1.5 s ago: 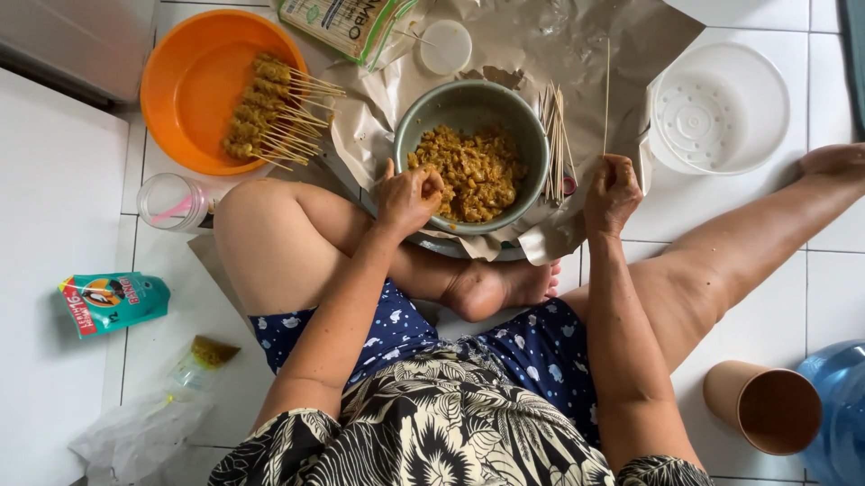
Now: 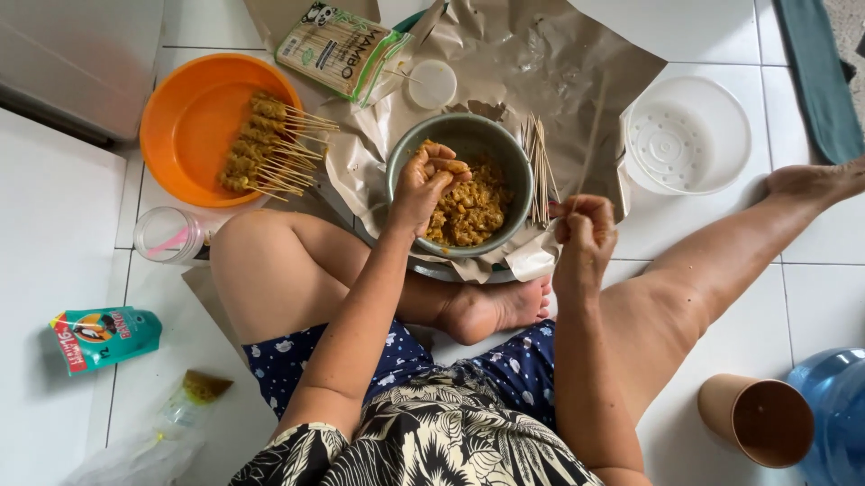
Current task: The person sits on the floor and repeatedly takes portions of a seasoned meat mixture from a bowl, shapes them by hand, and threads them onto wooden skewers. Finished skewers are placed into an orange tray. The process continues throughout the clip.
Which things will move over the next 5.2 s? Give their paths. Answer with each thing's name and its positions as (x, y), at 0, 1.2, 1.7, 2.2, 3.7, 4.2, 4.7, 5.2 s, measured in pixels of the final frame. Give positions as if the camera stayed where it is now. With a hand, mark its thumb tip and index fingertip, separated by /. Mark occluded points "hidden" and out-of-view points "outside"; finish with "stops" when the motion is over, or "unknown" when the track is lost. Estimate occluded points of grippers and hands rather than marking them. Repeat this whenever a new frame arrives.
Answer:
wooden skewer: (585, 167) (505, 183) (467, 205) (470, 202) (462, 209) stops
seasoned meat piece: (453, 166) (434, 174) stops
left hand: (452, 171)/(452, 153) (435, 177)/(438, 164) (425, 170)/(425, 161) (424, 168)/(424, 160) (425, 165)/(430, 165) stops
right hand: (571, 215)/(566, 204) (524, 225)/(511, 221) (491, 249)/(485, 233) (494, 249)/(486, 234) (491, 249)/(482, 237) stops

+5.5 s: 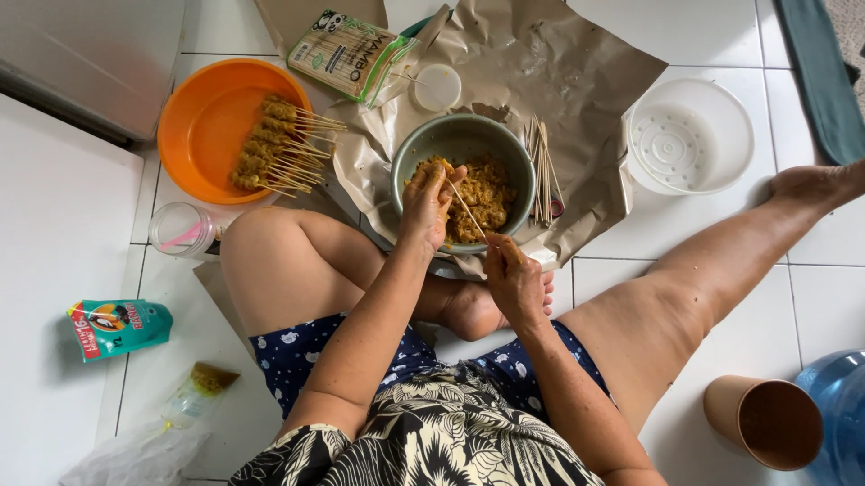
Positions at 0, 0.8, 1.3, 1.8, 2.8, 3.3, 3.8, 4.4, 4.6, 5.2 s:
wooden skewer: (466, 209) (473, 208) (474, 211) (478, 211) (481, 208) (479, 201) (486, 195) stops
seasoned meat piece: (443, 169) (458, 172) (464, 171) (468, 174) (472, 173) (480, 188) (488, 193) stops
left hand: (440, 167)/(442, 174) (453, 167)/(460, 168) (458, 168)/(466, 167) (466, 172)/(476, 171) (466, 163)/(490, 164) (471, 178)/(491, 196) (482, 186)/(500, 203) (490, 190)/(508, 207) (491, 191)/(509, 209) (488, 191)/(511, 191)

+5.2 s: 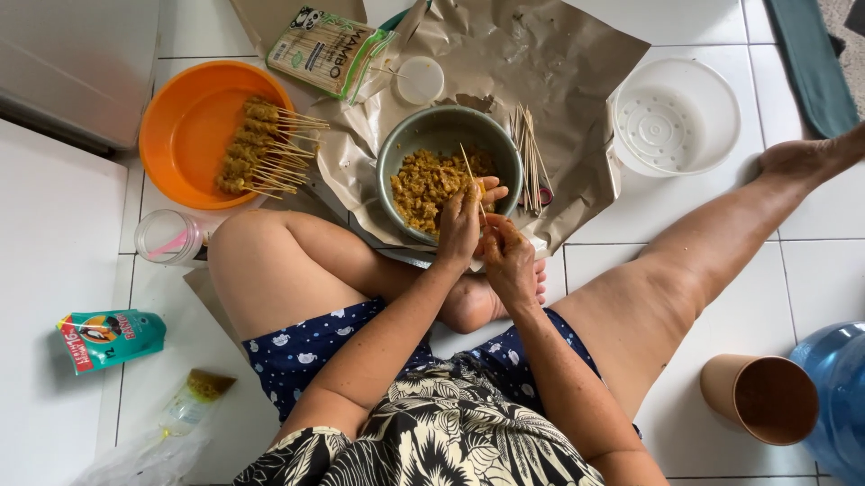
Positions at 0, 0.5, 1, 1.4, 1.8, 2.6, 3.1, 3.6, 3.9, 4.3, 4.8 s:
wooden skewer: (474, 185) (476, 185) (473, 184) (468, 191) (460, 200) (465, 191) (480, 182) (483, 181) (480, 181) stops
seasoned meat piece: (477, 189) (477, 192) (474, 185) (460, 173) (440, 158) (456, 166) (478, 179) (483, 185) (483, 187) stops
left hand: (472, 183)/(496, 183) (448, 174)/(477, 167) (472, 187)/(479, 181) (456, 174)/(461, 169) (437, 158)/(445, 156) (452, 165)/(461, 163) (474, 180)/(483, 180) (480, 184)/(489, 183) (473, 182)/(483, 170) (467, 178)/(483, 170) (456, 176)/(477, 172)

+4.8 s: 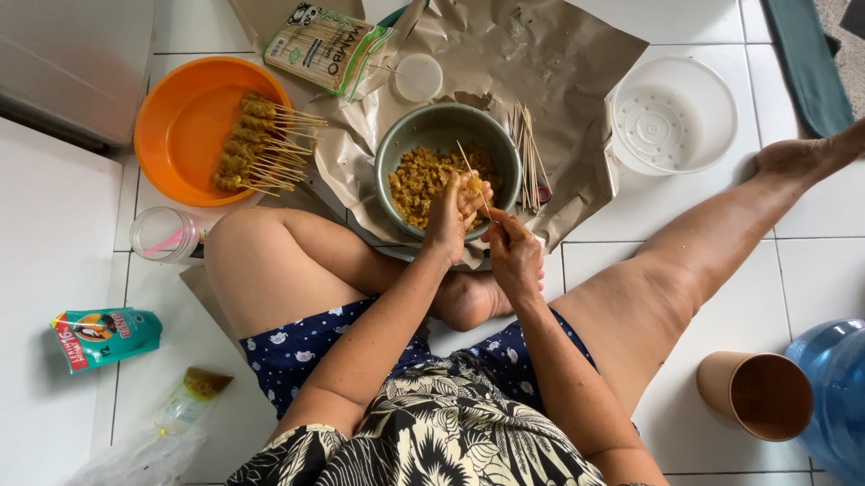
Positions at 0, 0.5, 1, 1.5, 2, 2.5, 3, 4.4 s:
wooden skewer: (474, 181) (490, 172) (496, 172) (497, 170) (490, 174) (476, 181) (464, 194) (469, 193)
seasoned meat piece: (477, 188) (490, 179) (497, 178) (497, 177) (491, 181) (478, 186) (467, 199) (469, 195)
seasoned meat piece: hidden hidden hidden hidden (445, 173) (437, 159) (439, 155) (452, 156)
left hand: (454, 172)/(475, 169) (389, 141)/(401, 139) (460, 195)/(455, 187) (455, 185)/(456, 186) (450, 165)/(452, 165) (433, 155)/(444, 152) (438, 152)/(447, 146) (450, 156)/(462, 154)
right hand: (492, 226)/(486, 211) (507, 223)/(495, 206) (512, 224)/(500, 204) (514, 224)/(501, 205) (510, 226)/(496, 208) (498, 230)/(486, 214) (491, 232)/(484, 221) (491, 228)/(483, 216)

